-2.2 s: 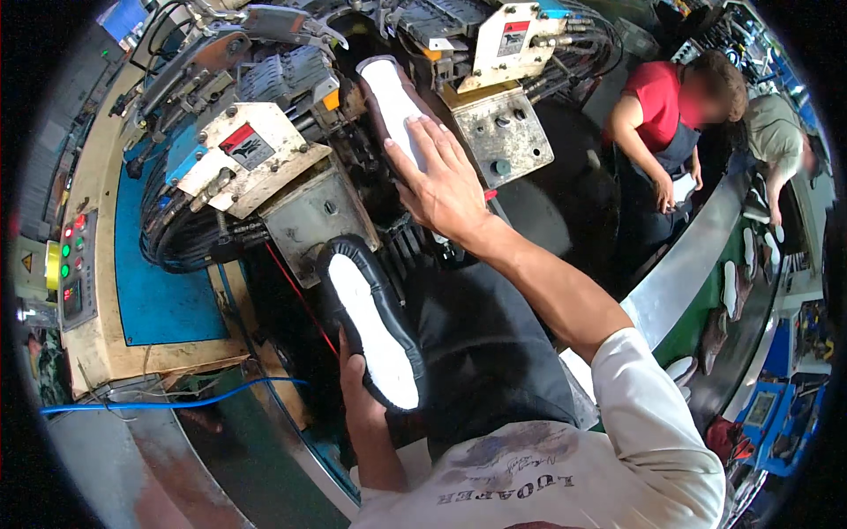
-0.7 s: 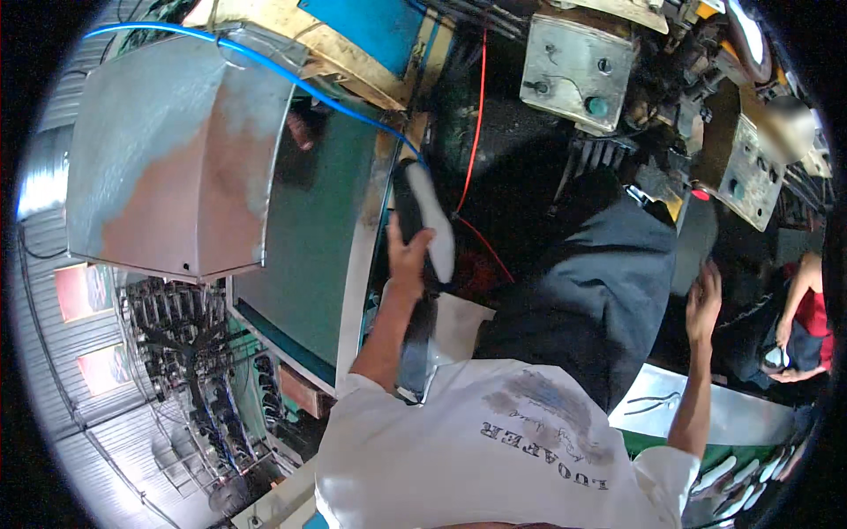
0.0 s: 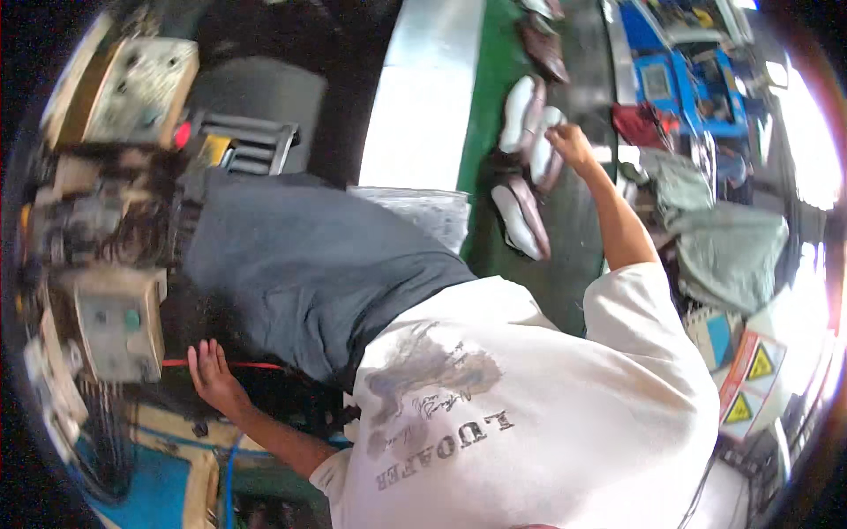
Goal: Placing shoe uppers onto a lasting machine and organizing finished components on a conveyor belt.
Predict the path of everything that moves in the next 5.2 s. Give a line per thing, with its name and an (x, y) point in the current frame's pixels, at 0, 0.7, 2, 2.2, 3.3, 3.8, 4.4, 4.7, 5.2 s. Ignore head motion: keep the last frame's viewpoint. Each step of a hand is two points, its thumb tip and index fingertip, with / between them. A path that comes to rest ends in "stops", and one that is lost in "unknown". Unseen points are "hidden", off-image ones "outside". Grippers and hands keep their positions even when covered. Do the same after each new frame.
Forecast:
brown shoe with white insole: (520, 218) (466, 162) (296, 287) (300, 282) (322, 262) (322, 252) (321, 252) (319, 252) (304, 232)
left hand: (205, 355)/(193, 344) (422, 188)/(384, 145) (241, 275)/(225, 254) (243, 284)/(227, 256) (294, 241)/(261, 226) (347, 284)/(315, 259) (350, 286)/(317, 259) (347, 286)/(315, 258) (253, 232)/(216, 234)
right hand: (544, 140)/(550, 136) (471, 182)/(467, 160) (287, 282)/(252, 223) (294, 252)/(256, 207) (334, 271)/(301, 199) (354, 251)/(342, 221) (361, 262)/(345, 229) (378, 264)/(349, 235) (386, 260)/(337, 261)

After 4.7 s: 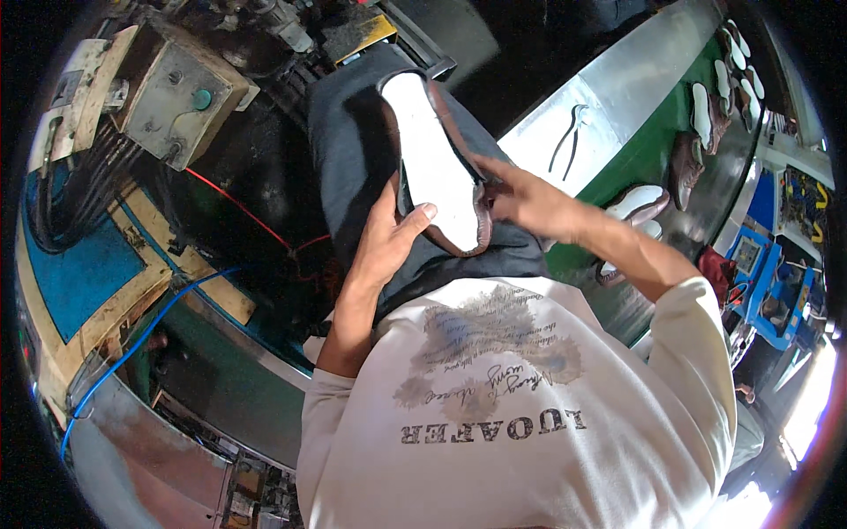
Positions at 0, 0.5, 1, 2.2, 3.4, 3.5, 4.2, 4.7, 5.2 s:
brown shoe with white insole: hidden outside outside (277, 217) (312, 138) (298, 127) (342, 110) (391, 179) (403, 172)
brown shoe with white insole: (434, 161) (437, 135) (448, 111) outside hidden hidden hidden hidden hidden
left hand: (434, 209)/(421, 166) (388, 99)/(346, 78) (288, 42)/(295, 43) (206, 265)/(253, 190) (247, 116)/(299, 92) (231, 113)/(275, 92) (333, 159)/(295, 99) (337, 203)/(302, 157) (408, 139)/(399, 125)
right hand: (481, 210)/(466, 170) (483, 214)/(447, 180) (495, 204)/(463, 171) outside unknown

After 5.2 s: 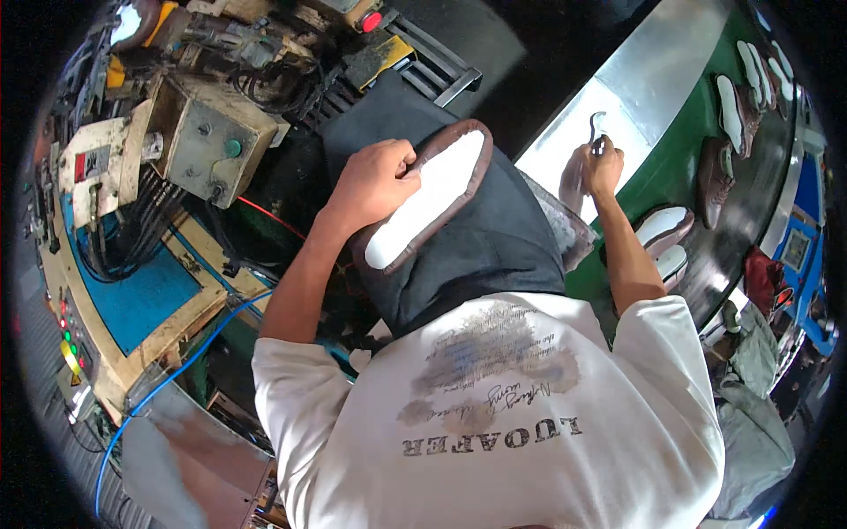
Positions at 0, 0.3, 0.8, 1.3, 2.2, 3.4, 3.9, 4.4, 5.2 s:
metal lasting pliers: (597, 138) (559, 138) (499, 151) (532, 151) (397, 194) (450, 222) (470, 198) (433, 193) (426, 166)
left hand: (415, 173)/(407, 160) (413, 174)/(405, 165) (404, 176)/(392, 169) (412, 178)/(400, 175) (441, 217)/(415, 162) (441, 215)/(408, 159) (448, 209)/(417, 152) (445, 191)/(429, 158) (456, 217)/(430, 162)
right hand: (584, 143)/(597, 143) (560, 129)/(547, 136) (464, 151)/(483, 143) (505, 148)/(503, 148) (454, 207)/(455, 190) (469, 213)/(483, 235) (503, 200)/(519, 199) (480, 187)/(494, 177) (501, 182)/(506, 156)

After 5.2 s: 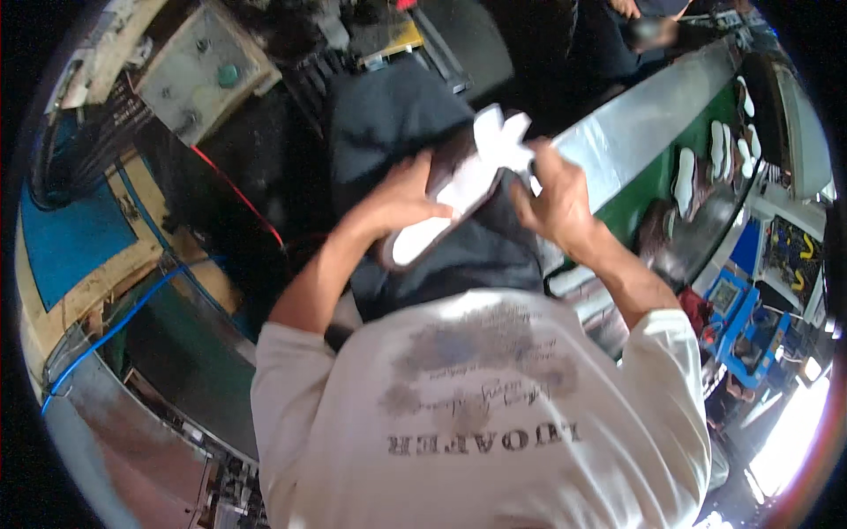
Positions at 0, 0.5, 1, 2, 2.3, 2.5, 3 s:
brown shoe with white insole: (443, 198) (316, 221) (210, 415) hidden hidden hidden (247, 437)
brown shoe with white insole: hidden hidden hidden (557, 322) (588, 307) (630, 278) (580, 113)
metal lasting pliers: (511, 148) (483, 154) (532, 152) (599, 184) (599, 184) (599, 184) hidden
left hand: (452, 212)/(432, 154) (331, 247)/(300, 203) (235, 346)/(214, 336) (399, 115)/(414, 95) (443, 147)/(458, 133) (529, 177)/(544, 151) (525, 111)/(523, 100)
right hand: (512, 187)/(526, 165) (512, 172)/(512, 158) (573, 160)/(573, 165) (564, 323)/(572, 343) (582, 310)/(602, 319) (626, 287)/(644, 290) (589, 130)/(559, 119)

